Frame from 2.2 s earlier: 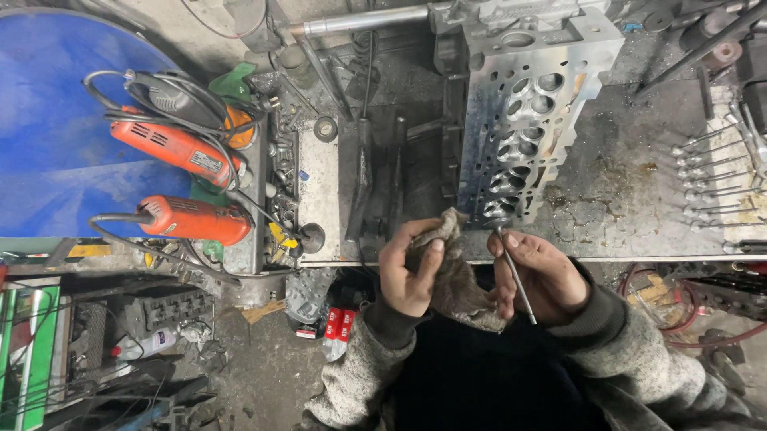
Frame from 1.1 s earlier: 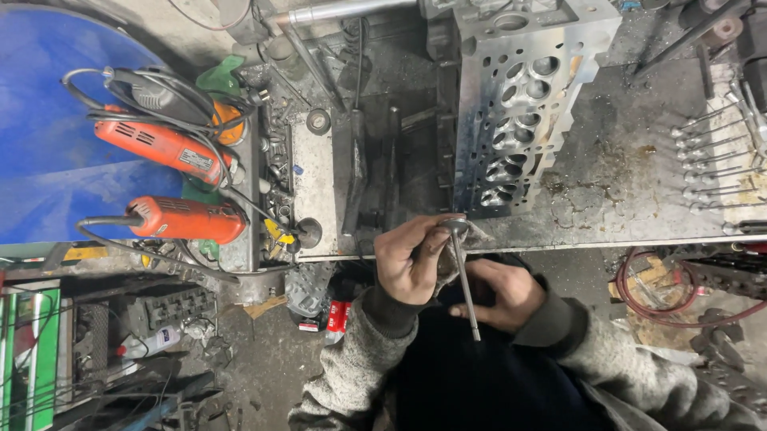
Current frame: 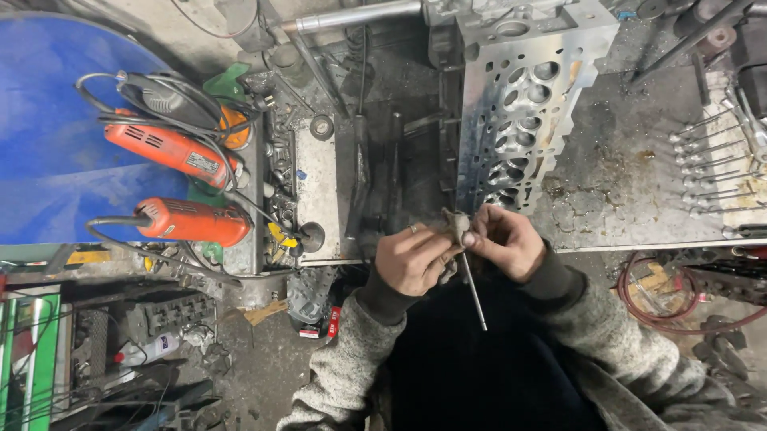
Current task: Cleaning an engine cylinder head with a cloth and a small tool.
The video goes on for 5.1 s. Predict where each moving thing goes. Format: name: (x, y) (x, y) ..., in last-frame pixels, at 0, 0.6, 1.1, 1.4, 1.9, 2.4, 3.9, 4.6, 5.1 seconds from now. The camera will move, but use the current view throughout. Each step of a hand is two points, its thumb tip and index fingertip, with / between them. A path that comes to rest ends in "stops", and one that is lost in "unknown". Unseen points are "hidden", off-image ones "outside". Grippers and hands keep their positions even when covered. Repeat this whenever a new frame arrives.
dirty grey cloth: (453, 239) (467, 266) (488, 284) (486, 264) (487, 240) (497, 255) (449, 277) stops
steel engine valve: (472, 283) (469, 314) (453, 328) (478, 311) (505, 244) (532, 241) (512, 191) (522, 191) (512, 192)
left hand: (455, 249)/(453, 239) (462, 269)/(459, 258) (459, 276)/(470, 266) (462, 264)/(468, 251) (498, 235)/(494, 211) (509, 242)/(505, 231) (452, 280)/(456, 255) (457, 282)/(461, 261) (459, 284)/(463, 264)
right hand: (473, 237)/(475, 240) (474, 263)/(468, 276) (504, 263)/(481, 274) (525, 244)/(511, 253) (506, 254)/(510, 242) (532, 248)/(523, 228) (516, 196)/(510, 173) (519, 199)/(520, 184) (516, 196)/(513, 178)

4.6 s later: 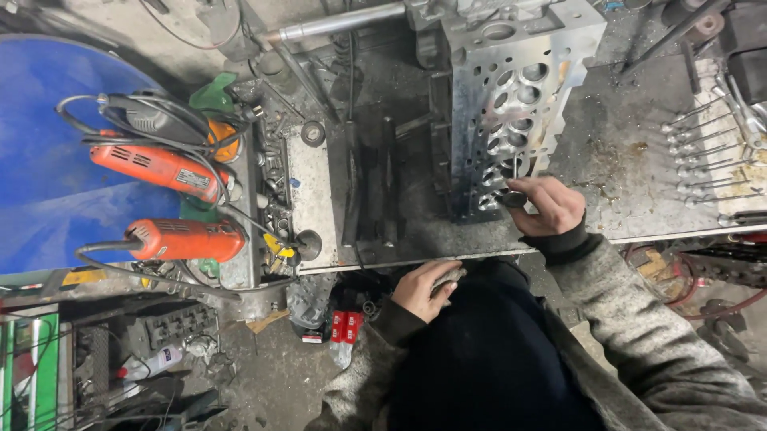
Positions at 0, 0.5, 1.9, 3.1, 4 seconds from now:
dirty grey cloth: (448, 280) (449, 281) (512, 245) (674, 220) (604, 212)
left hand: (454, 284)/(457, 262) (456, 285)/(460, 265) (515, 242)/(484, 198) (668, 221)/(686, 197) (611, 242)/(605, 217)
right hand: (511, 198)/(512, 183) (509, 194)/(505, 176) (585, 225)/(587, 205) (747, 213)/outside (683, 201)/(696, 207)

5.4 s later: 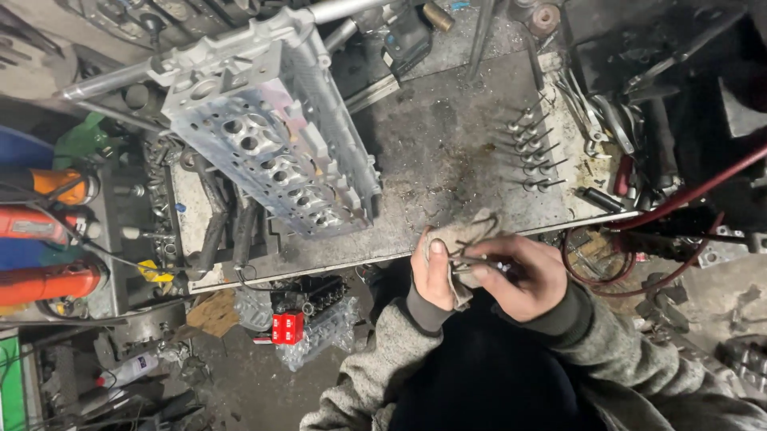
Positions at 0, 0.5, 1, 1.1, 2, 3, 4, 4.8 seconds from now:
dirty grey cloth: (461, 243) (454, 267) (364, 292) (335, 298) (252, 277) (240, 264) (243, 263) (248, 265)
steel engine valve: (479, 262) (461, 295) (387, 280) (360, 299) (297, 290) (261, 292) (273, 282) (267, 161)
steel engine valve: (479, 265) (462, 297) (382, 306) (353, 310) (272, 281) (266, 254) stops
steel engine valve: (479, 267) (460, 300) (380, 308) (353, 313) hidden hidden hidden (243, 243)
left hand: (436, 240)/(458, 213) (417, 264)/(443, 236) (334, 286)/(352, 271) (305, 289)/(324, 272) (235, 271)/(251, 268) (225, 267)/(231, 253) (233, 264)/(236, 250) (239, 266)/(242, 253)
right hand: (474, 263)/(475, 244) (479, 311)/(478, 289) (406, 248)/(413, 256) (380, 276)/(385, 280) (312, 300)/(301, 289) (287, 294)/(270, 280) (294, 288)/(278, 272) (283, 175)/(274, 169)

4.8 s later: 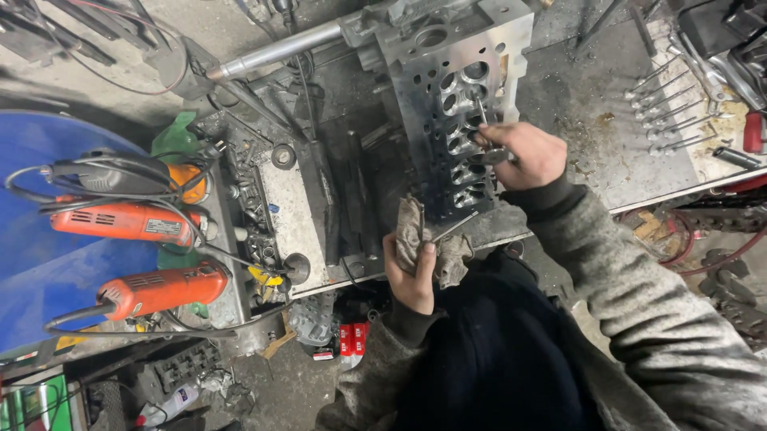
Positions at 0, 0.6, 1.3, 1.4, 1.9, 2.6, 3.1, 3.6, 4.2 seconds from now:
dirty grey cloth: (431, 245) (437, 250) (439, 246) (438, 242) (434, 242) (439, 250) (438, 243) (439, 264) (437, 271)
steel engine valve: (483, 122) (472, 102) (475, 93) stops
steel engine valve: (453, 227) (458, 233) (458, 225) (456, 221) (457, 253) (467, 257) (465, 251) (493, 192) (480, 160)
steel engine valve: (423, 223) (441, 221) (449, 214) (447, 210) hidden hidden hidden (449, 223) (466, 238)
left hand: (428, 246)/(417, 236) (432, 252)/(426, 234) (442, 250)/(431, 243) (440, 251)/(430, 245) (440, 248)/(430, 231) (452, 258)/(435, 236) (449, 253)/(436, 231) (435, 258)/(427, 241) (419, 267)/(430, 258)
right hand: (487, 139)/(487, 131) (484, 115)/(476, 104) (490, 126)/(539, 77) (490, 177)/(491, 143) (479, 248)/(462, 232) (467, 245)/(473, 238) (477, 246)/(464, 229) (494, 194)/(488, 177) (493, 165)/(478, 145)

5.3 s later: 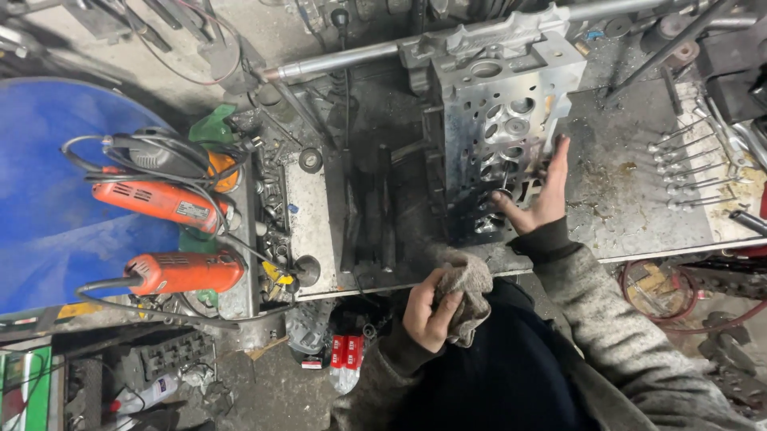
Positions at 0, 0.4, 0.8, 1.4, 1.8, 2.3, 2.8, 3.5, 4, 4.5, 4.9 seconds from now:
dirty grey cloth: (464, 290) (470, 275) (470, 283) (477, 297) (487, 298) (508, 215) (510, 197) (510, 197) (531, 213) (534, 215) (548, 219)
steel engine valve: (500, 189) (504, 169) (504, 168) (498, 169) (498, 168) hidden hidden hidden hidden hidden hidden
steel engine valve: (490, 247) (491, 241) (497, 258) (504, 283) (498, 326) hidden hidden hidden hidden hidden hidden
left hand: (461, 290)/(463, 278) (463, 283)/(468, 270) (466, 285)/(470, 272) (472, 293)/(470, 282) (486, 276)/(474, 290) (515, 202)/(492, 180) (511, 178)/(489, 169) (512, 177)/(492, 171) (533, 193)/(502, 176) (538, 197)/(498, 181) (544, 210)/(488, 194)
right hand: (494, 202)/(564, 141) (505, 174)/(559, 131) (502, 170)/(546, 138) (501, 172)/(546, 140) (541, 156)/(547, 134) (523, 112)/(514, 116) (509, 112)/(498, 130) (524, 108)/(489, 115) (518, 115)/(498, 135) (530, 104)/(489, 121) (531, 109)/(483, 116)

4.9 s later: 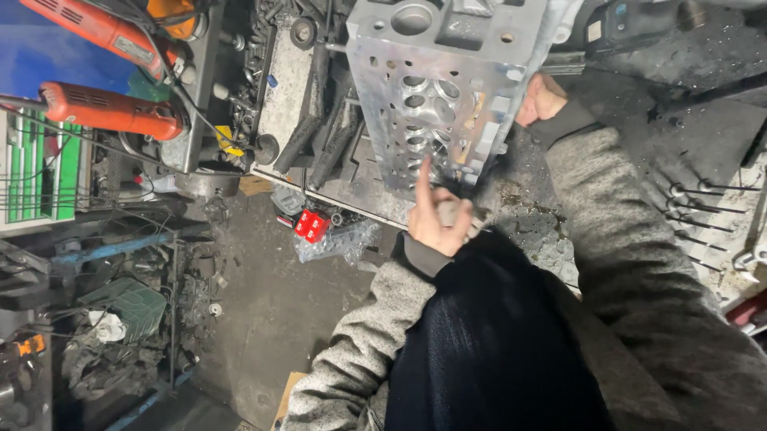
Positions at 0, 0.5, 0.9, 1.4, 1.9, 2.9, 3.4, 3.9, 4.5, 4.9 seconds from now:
dirty grey cloth: (457, 217) (450, 225) (446, 229) (421, 241) (381, 226) (362, 213) (338, 214) (347, 234) (342, 263) (360, 261)
steel engine valve: hidden hidden hidden (439, 247) (404, 200) (377, 230) (393, 222) (362, 228) (354, 248) (439, 246)
left hand: (462, 206)/(411, 162) (454, 210)/(404, 167) (449, 213)/(423, 166) (406, 206)/(409, 193) (362, 209)/(371, 199) (327, 184)/(347, 196) (319, 172)/(343, 188) (359, 215)/(358, 222) (341, 244)/(358, 230) (360, 231)/(354, 234)
right hand: (539, 80)/(494, 60) (540, 75)/(497, 81) (567, 82)/(555, 81) (458, 248)/(464, 258) (429, 213)/(433, 219) (376, 242)/(384, 237) (425, 238)/(415, 231) (366, 246)/(354, 227) (360, 238)/(359, 226) (430, 233)/(434, 231)

